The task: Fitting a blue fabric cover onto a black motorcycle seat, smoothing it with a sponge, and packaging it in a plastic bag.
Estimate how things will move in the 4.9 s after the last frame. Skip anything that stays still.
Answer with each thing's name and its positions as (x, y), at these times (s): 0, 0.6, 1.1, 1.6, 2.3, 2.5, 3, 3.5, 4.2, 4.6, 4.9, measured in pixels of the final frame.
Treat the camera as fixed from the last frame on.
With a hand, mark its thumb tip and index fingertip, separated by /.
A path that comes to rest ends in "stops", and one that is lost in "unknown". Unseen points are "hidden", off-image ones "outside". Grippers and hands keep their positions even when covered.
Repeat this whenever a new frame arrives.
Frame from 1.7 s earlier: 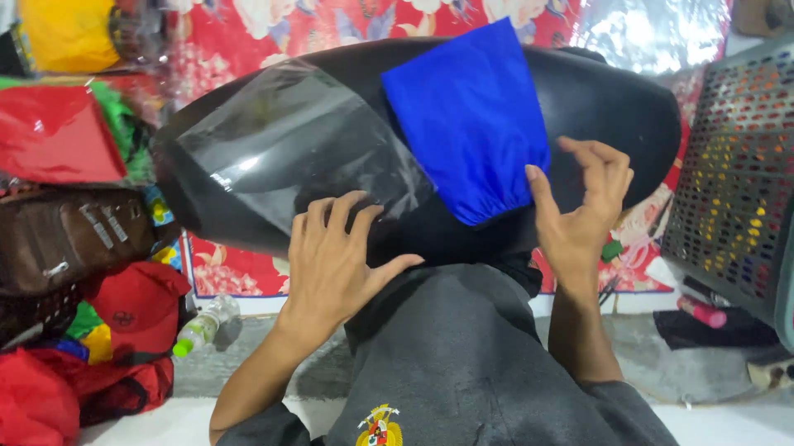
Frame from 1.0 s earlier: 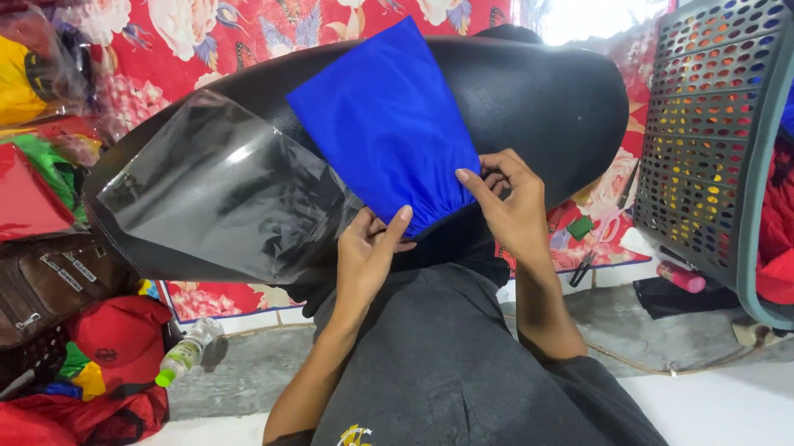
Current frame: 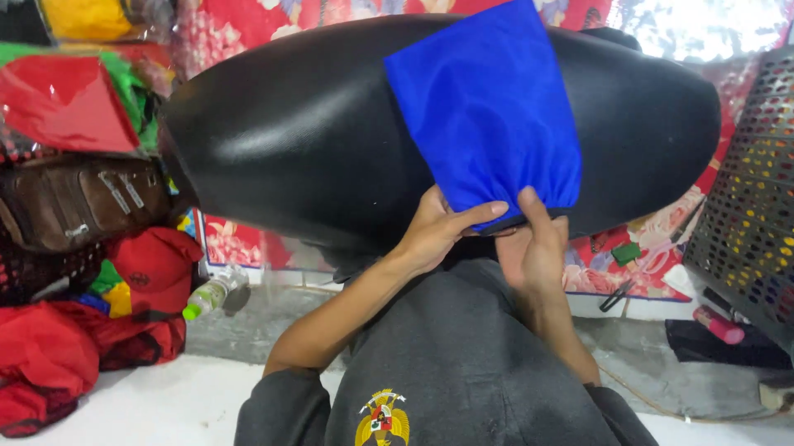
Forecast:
blue fabric cover: (490, 114) (511, 96) (504, 109) (499, 106) (519, 123) (518, 119) (528, 111) (567, 106) (571, 119) (659, 140) (675, 157)
clear plastic bag: (292, 254) (292, 254) (292, 254) (68, 287) (284, 147) (281, 144) (270, 146) (248, 153) (331, 130) (434, 112) (436, 107)
left hand: (504, 209)/(487, 185) (252, 296)/(270, 287) (250, 255)/(265, 270) (159, 273)/(120, 279) (346, 204)/(339, 202) (358, 215)/(334, 181) (202, 188)/(168, 201) (170, 191)/(159, 195) (321, 220)/(332, 216) (494, 161)/(502, 170) (543, 180)/(530, 146)
right hand: (529, 192)/(532, 186) (551, 170)/(546, 128) (544, 168)/(542, 125) (541, 168)/(536, 129) (570, 180)/(557, 147) (567, 176)/(562, 148) (563, 169)/(564, 150) (593, 173)/(594, 147) (597, 188)/(590, 162) (662, 214)/(658, 196) (676, 231)/(671, 211)

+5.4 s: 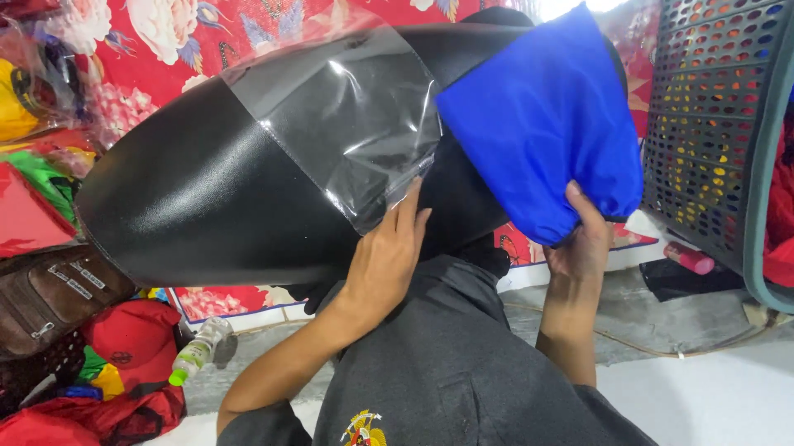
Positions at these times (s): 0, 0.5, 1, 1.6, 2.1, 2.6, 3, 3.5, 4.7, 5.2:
blue fabric cover: (546, 124) (534, 132) (528, 141) (589, 168) (460, 237) (454, 231) (465, 216) (466, 204) (464, 186) (466, 185)
clear plastic bag: (341, 121) (347, 109) (346, 115) (358, 106) (359, 107) (358, 115) (371, 118) (371, 123) (366, 119) (363, 124)
left hand: (427, 214)/(417, 184) (404, 169)/(408, 166) (403, 190)/(413, 181) (396, 177)/(416, 147) (396, 166)/(421, 152) (403, 175)/(426, 170) (409, 188)/(435, 186) (373, 196)/(394, 169) (355, 213)/(352, 223) (371, 218)/(367, 233)
right hand: (581, 187)/(577, 171) (571, 177)/(582, 164) (566, 192)/(578, 177) (615, 233)/(621, 211) (511, 256)/(515, 232) (508, 250)/(509, 228) (512, 241)/(511, 219) (511, 236)/(514, 214) (509, 230)/(503, 213) (509, 232)/(506, 209)

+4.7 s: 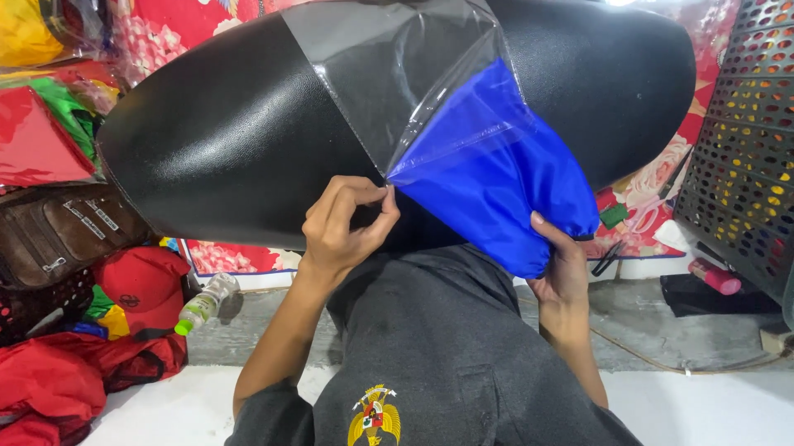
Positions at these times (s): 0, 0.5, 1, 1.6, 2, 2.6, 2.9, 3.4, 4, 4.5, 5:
blue fabric cover: (494, 167) (497, 167) (472, 156) (458, 151) (463, 152) (491, 158) (489, 155) stops
clear plastic bag: (407, 81) (404, 85) (386, 96) (350, 96) (363, 99) (415, 119) (410, 116) (400, 113) (392, 111) (382, 111) (376, 103)
left hand: (383, 183)/(379, 194) (400, 191)/(395, 206) (420, 209)/(414, 223) (463, 162)/(455, 85) (502, 116)/(515, 76) (484, 85)/(485, 19) outside outside (302, 56)/(286, 10) (267, 61)/(252, 33) (351, 110)/(330, 50)
right hand: (538, 219)/(532, 201) (538, 221)/(535, 197) (507, 207)/(508, 183) (499, 205)/(506, 176) (509, 205)/(521, 177) (541, 202)/(548, 176) (544, 196)/(549, 172) (541, 193)/(547, 167) stops

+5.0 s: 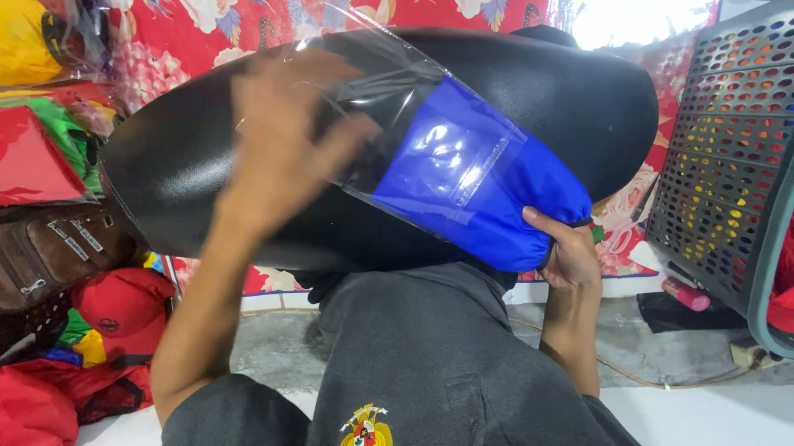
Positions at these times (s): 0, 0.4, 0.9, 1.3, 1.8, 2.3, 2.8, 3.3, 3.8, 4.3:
blue fabric cover: (479, 176) (474, 172) (437, 144) (400, 119) (394, 114) (382, 113) (375, 101) (368, 94) (394, 86) (450, 111)
clear plastic bag: (391, 126) (378, 124) (375, 120) (381, 121) (376, 113) (364, 116) (366, 106) (362, 102) (400, 91) (454, 115)
left hand: (366, 131)/(352, 76) (494, 238)/(509, 153) (497, 245)/(512, 157) (501, 242)/(515, 152) (479, 239)/(481, 172) (446, 219)/(474, 180) (450, 219)/(484, 183) (454, 214)/(488, 178) (476, 248)/(520, 201) (503, 264)/(542, 231)
right hand: (530, 214)/(532, 188) (523, 213)/(526, 185) (495, 195)/(494, 168) (485, 162)/(472, 142) (507, 150)/(479, 134) (512, 136)/(462, 126) (508, 121)/(465, 125) (505, 117)/(465, 122) (525, 136)/(483, 130) (558, 159)/(513, 163)

